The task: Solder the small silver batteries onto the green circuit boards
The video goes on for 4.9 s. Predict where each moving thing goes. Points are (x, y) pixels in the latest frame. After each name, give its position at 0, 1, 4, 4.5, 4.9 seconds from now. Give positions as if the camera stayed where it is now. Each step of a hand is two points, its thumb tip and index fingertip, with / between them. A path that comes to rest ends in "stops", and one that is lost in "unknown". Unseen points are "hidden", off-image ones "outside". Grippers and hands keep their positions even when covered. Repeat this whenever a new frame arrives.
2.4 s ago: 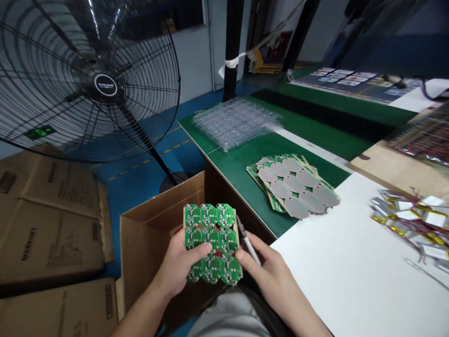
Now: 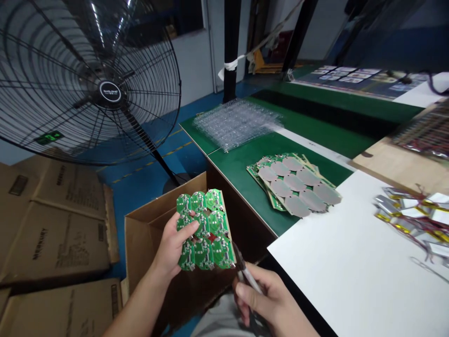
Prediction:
side cutters with grey handles: (248, 277) (249, 263) (340, 270) (287, 249) (297, 247)
green circuit board panel: (204, 229) (211, 244) (394, 308) stops
green circuit board panel: (298, 184) (298, 184) (250, 219) (225, 231) (241, 253)
left hand: (202, 220)/(198, 212) (209, 230)/(206, 220) (226, 185)/(219, 195) (224, 241)/(223, 235) (219, 227)/(216, 216)
right hand: (233, 282)/(236, 296) (237, 268)/(231, 272) (325, 263)/(298, 244) (268, 247)/(267, 231) (276, 255)/(274, 236)

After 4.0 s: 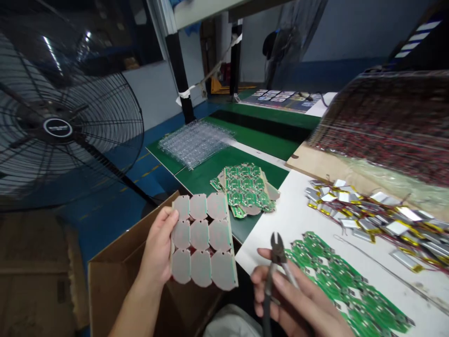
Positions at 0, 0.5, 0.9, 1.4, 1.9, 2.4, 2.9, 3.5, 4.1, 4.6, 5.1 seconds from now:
side cutters with grey handles: (278, 267) (243, 258) (245, 256) (225, 280) (225, 289) (223, 284) (218, 273) (216, 266) (220, 265) (218, 259) (238, 256)
green circuit board panel: (202, 240) (184, 257) (196, 277) (181, 247) (179, 250) (181, 256) (176, 259) (177, 264) (183, 274) (170, 266) (189, 279)
left hand: (181, 210)/(178, 219) (184, 268)/(184, 261) (179, 254)/(176, 243) (177, 245)/(180, 234) (174, 246)/(178, 238) (177, 252)/(180, 243) (174, 258)/(179, 248) (177, 262)/(181, 248) (181, 268)/(185, 254) (167, 274)/(170, 252) (126, 276)/(170, 231)
right hand: (264, 265)/(251, 251) (225, 262)/(229, 243) (225, 270)/(231, 249) (213, 284)/(210, 277) (210, 301)/(211, 301) (212, 301)/(207, 294) (201, 287)/(198, 264) (205, 283)/(199, 262) (209, 275)/(206, 277) (208, 266)/(211, 245) (217, 259)/(224, 246)

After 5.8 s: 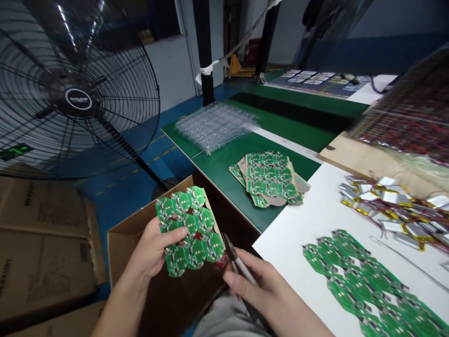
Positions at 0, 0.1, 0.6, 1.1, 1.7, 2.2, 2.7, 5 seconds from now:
side cutters with grey handles: (237, 263) (237, 264) (242, 282) (244, 266) (249, 253) (297, 252) (357, 251) hidden
green circuit board panel: (189, 229) (192, 233) (198, 240) (203, 252) (208, 260) (226, 258) (243, 255) (364, 283)
green circuit board panel: (270, 175) (270, 175) (270, 175) (270, 175) (270, 175) (270, 175) (270, 175) (226, 213)
thin beige panel edge strip: hidden hidden (223, 235) (232, 248) (240, 259) hidden hidden hidden
left hand: (190, 228)/(187, 217) (192, 231)/(189, 218) (193, 237)/(192, 219) (205, 251)/(203, 230) (209, 261)/(207, 239) unknown
right hand: (224, 273)/(219, 272) (224, 275)/(216, 266) (234, 304)/(232, 306) (233, 286)/(217, 255) (231, 266)/(223, 237) unknown

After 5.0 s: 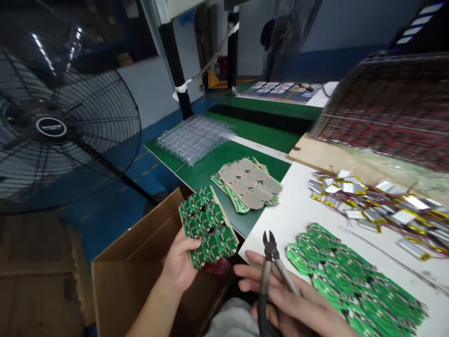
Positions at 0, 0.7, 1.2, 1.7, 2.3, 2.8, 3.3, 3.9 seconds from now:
side cutters with grey handles: hidden (223, 274) (224, 283) (220, 265) (218, 253) (222, 259) (233, 242) (251, 251)
green circuit board panel: (207, 226) (175, 241) (180, 245) (179, 254) (186, 265) (187, 271) (174, 275) (193, 253)
left hand: (203, 243)/(201, 218) (172, 240)/(169, 225) (174, 244)/(172, 230) (179, 254)/(176, 238) (185, 263)/(183, 244) (184, 270)/(184, 249) (169, 281)/(175, 251) (189, 264)/(194, 242)

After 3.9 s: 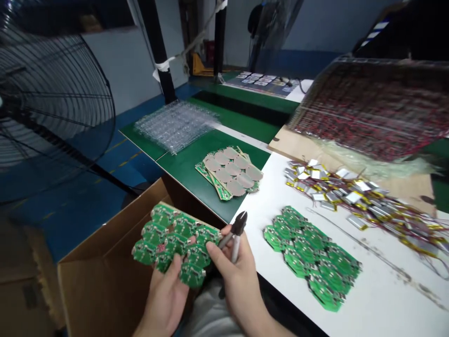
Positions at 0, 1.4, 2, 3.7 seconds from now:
side cutters with grey handles: (235, 236) (212, 285) (208, 259) (267, 247)
green circuit board panel: (177, 243) (162, 251) (164, 256) (196, 247)
left hand: (172, 255)/(177, 232) (161, 247)/(164, 237) (168, 255)/(171, 248) (182, 245)/(188, 232)
right hand: (211, 238)/(222, 236) (205, 313)/(208, 314) (193, 284)/(188, 266) (232, 261)/(237, 241)

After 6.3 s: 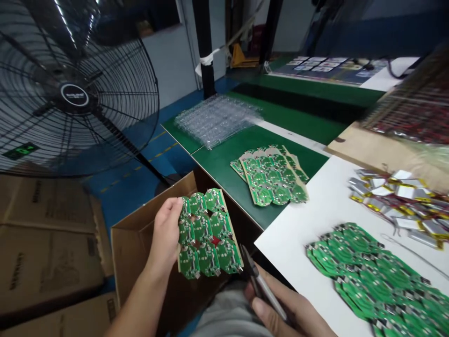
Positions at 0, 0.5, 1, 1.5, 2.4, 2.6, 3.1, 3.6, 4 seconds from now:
side cutters with grey handles: hidden hidden (254, 281) (245, 263) (241, 251) (233, 244) (232, 240) (242, 237) (231, 255)
green circuit board panel: (208, 233) (206, 235) (208, 238) (204, 246) (203, 259) (197, 245) (194, 288) (201, 218) (187, 217)
thin beige panel edge strip: hidden hidden hidden (232, 243) (234, 260) (224, 246) hidden hidden hidden
left hand: (185, 196)/(185, 205) (184, 198)/(184, 209) (193, 208)/(189, 208) (194, 216)/(186, 214) (197, 226)/(191, 221) (184, 217)/(181, 214) (204, 263)/(207, 213) (192, 225)/(193, 210) (180, 209)/(179, 202)

